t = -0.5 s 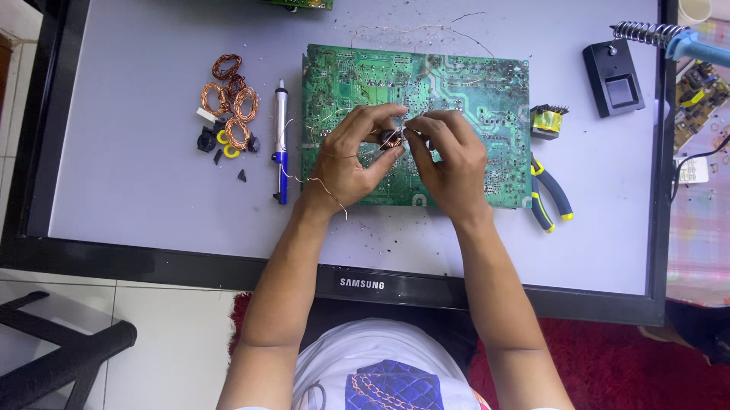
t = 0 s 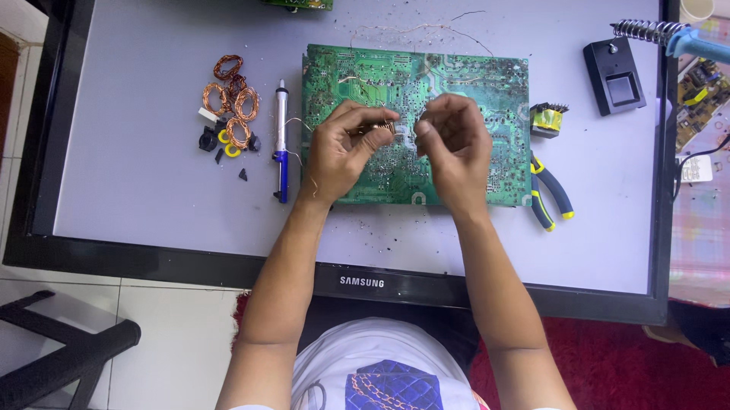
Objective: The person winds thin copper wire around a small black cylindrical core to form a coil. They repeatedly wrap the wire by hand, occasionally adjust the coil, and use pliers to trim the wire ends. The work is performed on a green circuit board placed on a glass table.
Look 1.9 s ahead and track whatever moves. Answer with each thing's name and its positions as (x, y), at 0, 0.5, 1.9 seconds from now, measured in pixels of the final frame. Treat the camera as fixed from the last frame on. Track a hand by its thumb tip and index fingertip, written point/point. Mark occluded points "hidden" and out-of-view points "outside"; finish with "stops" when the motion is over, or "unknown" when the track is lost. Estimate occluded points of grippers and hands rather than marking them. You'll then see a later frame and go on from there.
right hand: (419, 123)/(425, 111) (394, 140)/(395, 139) (406, 129)/(395, 138)

